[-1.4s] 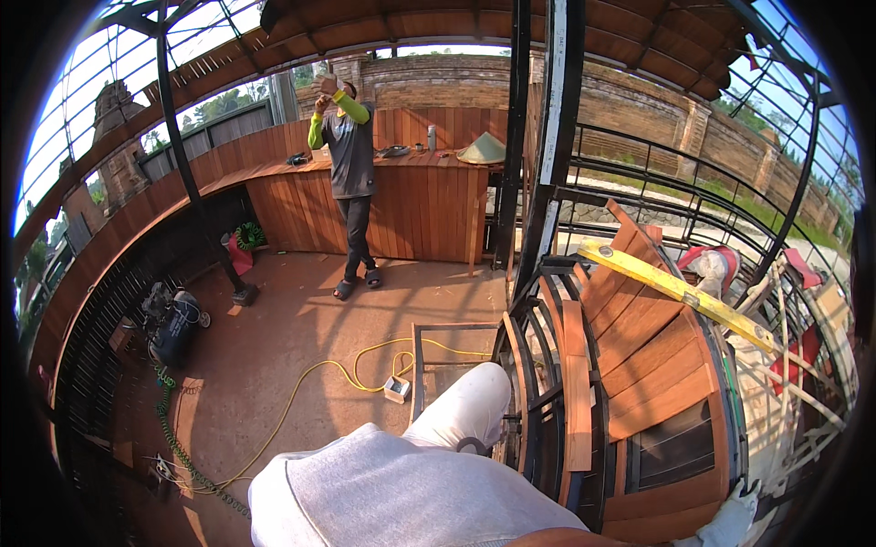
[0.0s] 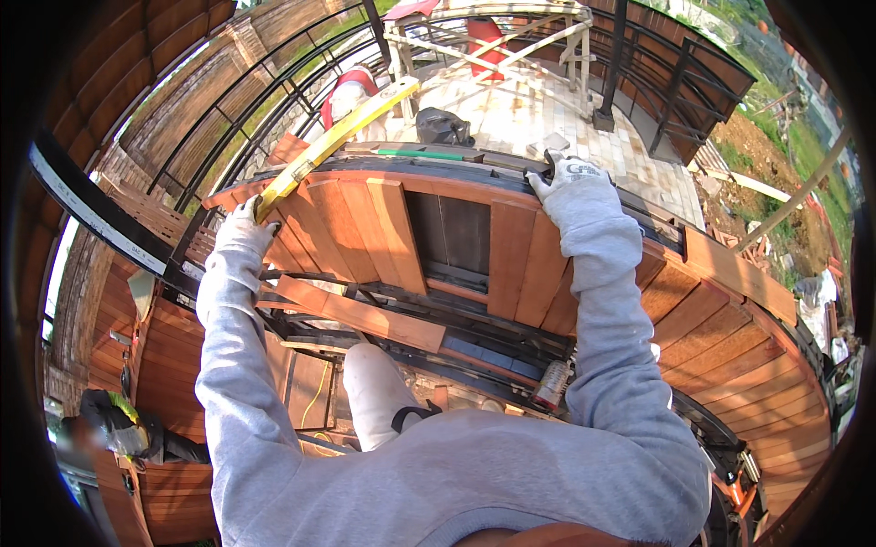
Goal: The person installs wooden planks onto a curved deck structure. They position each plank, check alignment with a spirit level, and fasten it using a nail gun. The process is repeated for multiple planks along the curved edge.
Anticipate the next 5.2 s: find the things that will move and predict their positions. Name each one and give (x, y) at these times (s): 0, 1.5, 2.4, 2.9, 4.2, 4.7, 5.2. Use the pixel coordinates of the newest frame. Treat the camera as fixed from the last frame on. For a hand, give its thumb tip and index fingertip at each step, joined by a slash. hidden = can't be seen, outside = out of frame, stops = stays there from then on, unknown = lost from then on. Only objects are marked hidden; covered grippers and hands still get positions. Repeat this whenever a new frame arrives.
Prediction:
yellow spirit level: (328, 141) (343, 174) (234, 374) (215, 428) (479, 217) (512, 207) (512, 206)
left hand: (273, 225)/(254, 196) (350, 272)/(318, 248) (288, 408)/(273, 398) (265, 453)/(243, 439) (479, 253)/(462, 224) (503, 248)/(495, 224) (494, 299)/(494, 284)
right hand: (531, 175)/(554, 154) (543, 169)/(563, 147) (501, 152)/(508, 137) (469, 160)/(474, 147) (554, 163)/(573, 150) (546, 165)/(574, 151) (535, 215)/(539, 169)

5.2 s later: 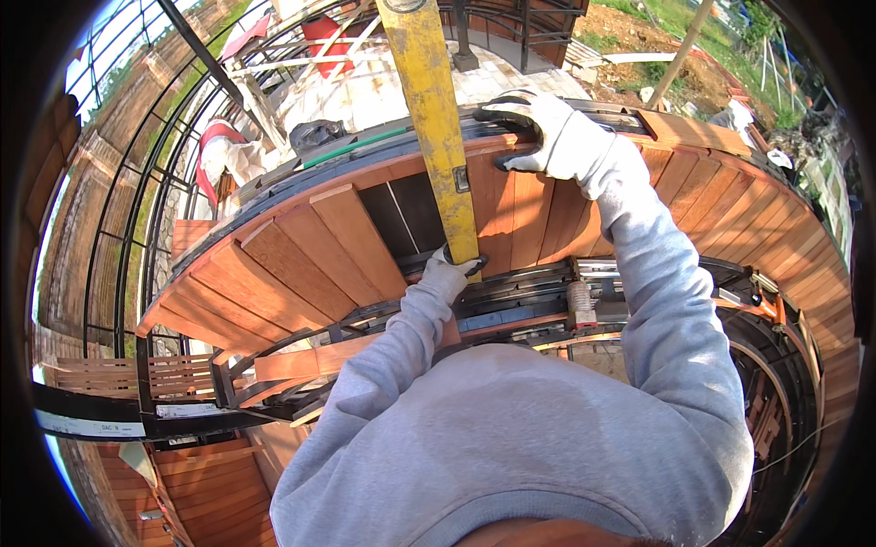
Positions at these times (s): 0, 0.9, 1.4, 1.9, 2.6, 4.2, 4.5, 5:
left hand: (480, 261)/(470, 247) (486, 261)/(466, 237) (480, 253)/(463, 226) (481, 235)/(461, 210) (477, 236)/(467, 225) stops
right hand: (504, 155)/(488, 110) (528, 121)/(515, 103) (521, 127)/(511, 103) (515, 147)/(502, 124) (514, 146)/(495, 114) (512, 150)/(497, 123) stops

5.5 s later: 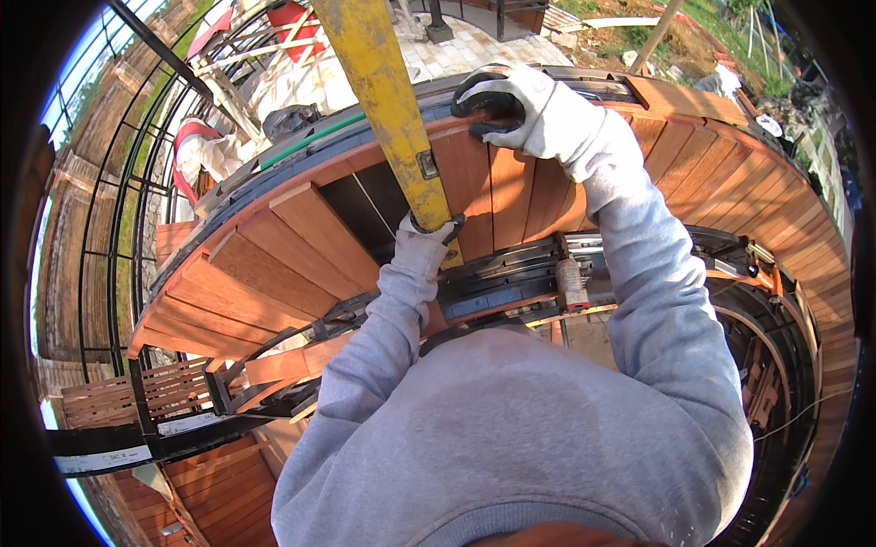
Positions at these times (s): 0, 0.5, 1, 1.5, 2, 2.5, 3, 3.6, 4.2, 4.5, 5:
yellow spirit level: (411, 159) (412, 154) (416, 150) (420, 151) (417, 152) (413, 151) (416, 143) (402, 150) (402, 149) (404, 150) (400, 144)
left hand: (455, 224)/(442, 207) (454, 221)/(442, 210) (455, 221)/(445, 204) (459, 222)/(448, 201) (457, 222)/(446, 205) (454, 221)/(442, 207) (458, 217)/(443, 201) (452, 199)/(420, 183) stops
right hand: (487, 131)/(466, 102) (480, 124)/(462, 86) (475, 143)/(455, 70) (474, 145)/(450, 73) (477, 140)/(456, 70) (473, 143)/(452, 70) (475, 141)/(452, 68) (462, 147)/(450, 70) (460, 144)/(444, 69) (463, 143)/(452, 69) (464, 150)/(446, 71)

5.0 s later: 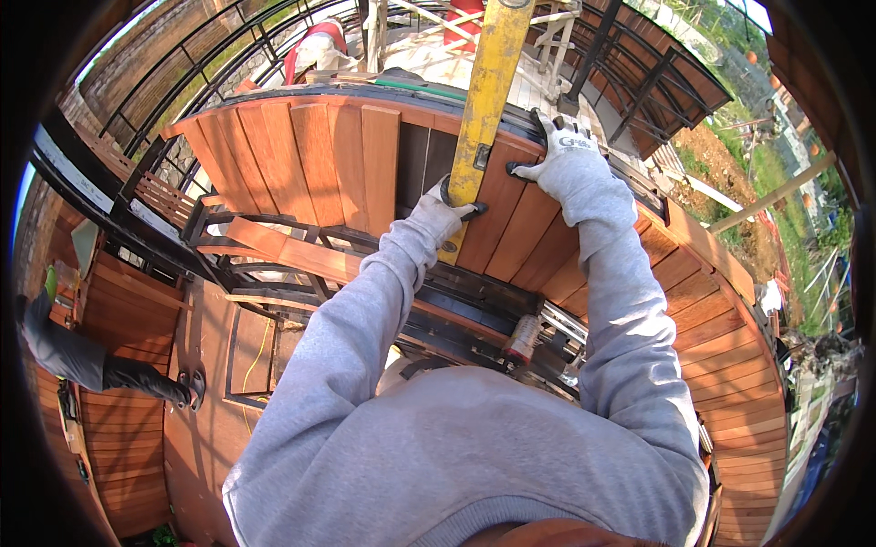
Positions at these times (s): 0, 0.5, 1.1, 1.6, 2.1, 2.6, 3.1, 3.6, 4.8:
yellow spirit level: (475, 145) (476, 150) (477, 151) (478, 147) (477, 149) (480, 146) (477, 146) (362, 155) (237, 244)
left hand: (481, 207)/(468, 182) (485, 210)/(468, 182) (482, 210)/(463, 182) (479, 211)/(462, 180) (482, 210)/(460, 184) (474, 211)/(454, 183) (480, 209)/(451, 171) (403, 211)/(361, 175) (242, 243)/(244, 237)
right hand: (516, 174)/(542, 114) (518, 176)/(545, 115) (517, 176)/(543, 116) (518, 178)/(545, 113) (519, 175)/(544, 114) (519, 178)/(543, 111) (517, 175)/(543, 110) (524, 172)/(546, 108) (555, 177)/(558, 111)

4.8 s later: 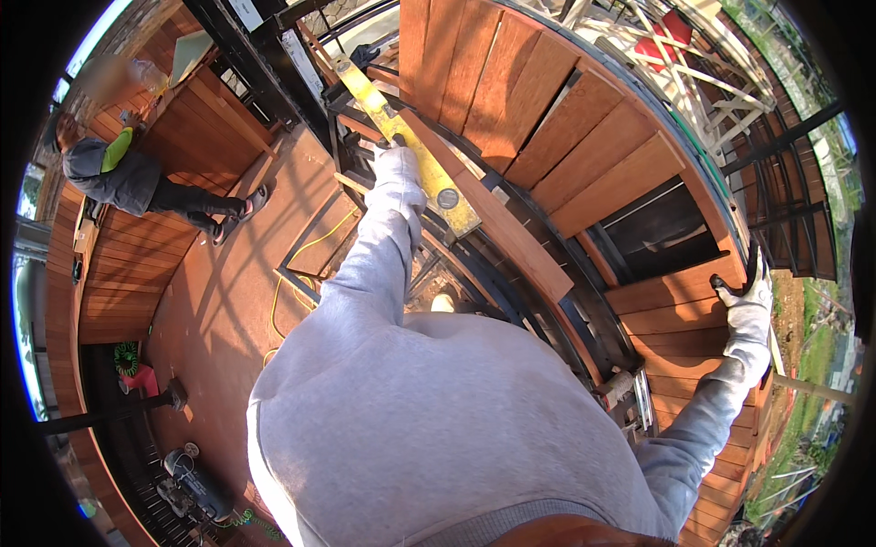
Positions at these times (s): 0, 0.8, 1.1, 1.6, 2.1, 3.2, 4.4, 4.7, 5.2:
yellow spirit level: (402, 141) (402, 131) (433, 128) stops
pneumatic nail gun: (620, 391) (620, 391) (620, 391) (620, 391) (620, 391) (629, 399) (699, 340) (700, 338) (700, 327)
left hand: (394, 136)/(400, 131) (393, 124)/(393, 133) (409, 105)/(394, 85) (696, 259)/(742, 230) (696, 246)/(739, 217) (696, 250)/(739, 217) (698, 269)/(737, 235) stops
right hand: (719, 283)/(757, 238) (716, 284)/(755, 242) (712, 281)/(754, 243) (709, 272)/(754, 239) (726, 307)/(774, 297) (611, 412)/(638, 396) (666, 348)/(676, 342) (668, 341)/(675, 342) (669, 333)/(677, 338)

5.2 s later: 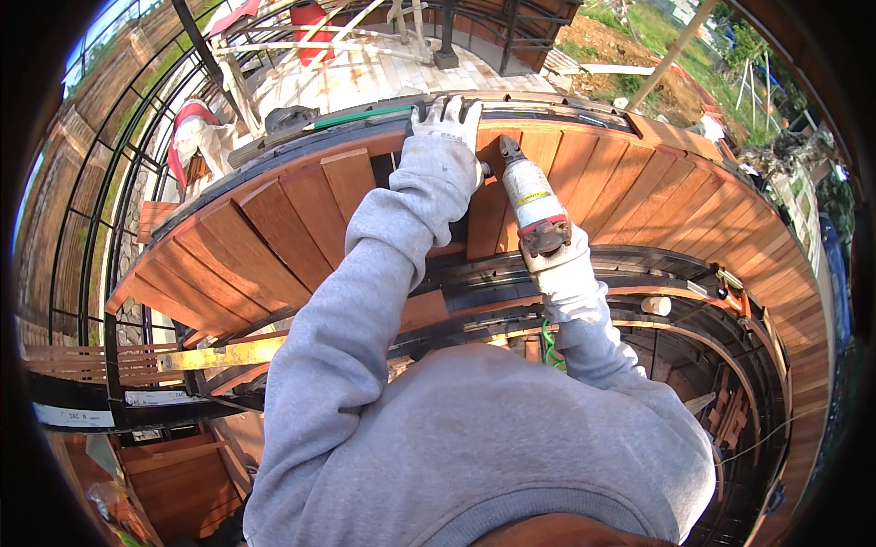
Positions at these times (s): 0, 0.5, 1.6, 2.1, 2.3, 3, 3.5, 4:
pneumatic nail gun: (534, 201) (521, 200) (501, 294) (510, 292) (525, 288) (539, 289) (549, 281) (539, 275)
left hand: (483, 166)/(473, 101) (475, 157)/(469, 98) (480, 160)/(469, 98) (481, 161)/(468, 97) (473, 157)/(466, 93) (448, 165)/(443, 101) (432, 167)/(440, 100) (428, 122)/(420, 99)
right hand: (523, 234)/(535, 224) (516, 233)/(527, 214) (513, 317)/(513, 280) (526, 311)/(522, 278) (542, 305)/(535, 271) (557, 315)/(549, 275) (574, 305)/(557, 290) (559, 302)/(549, 274)

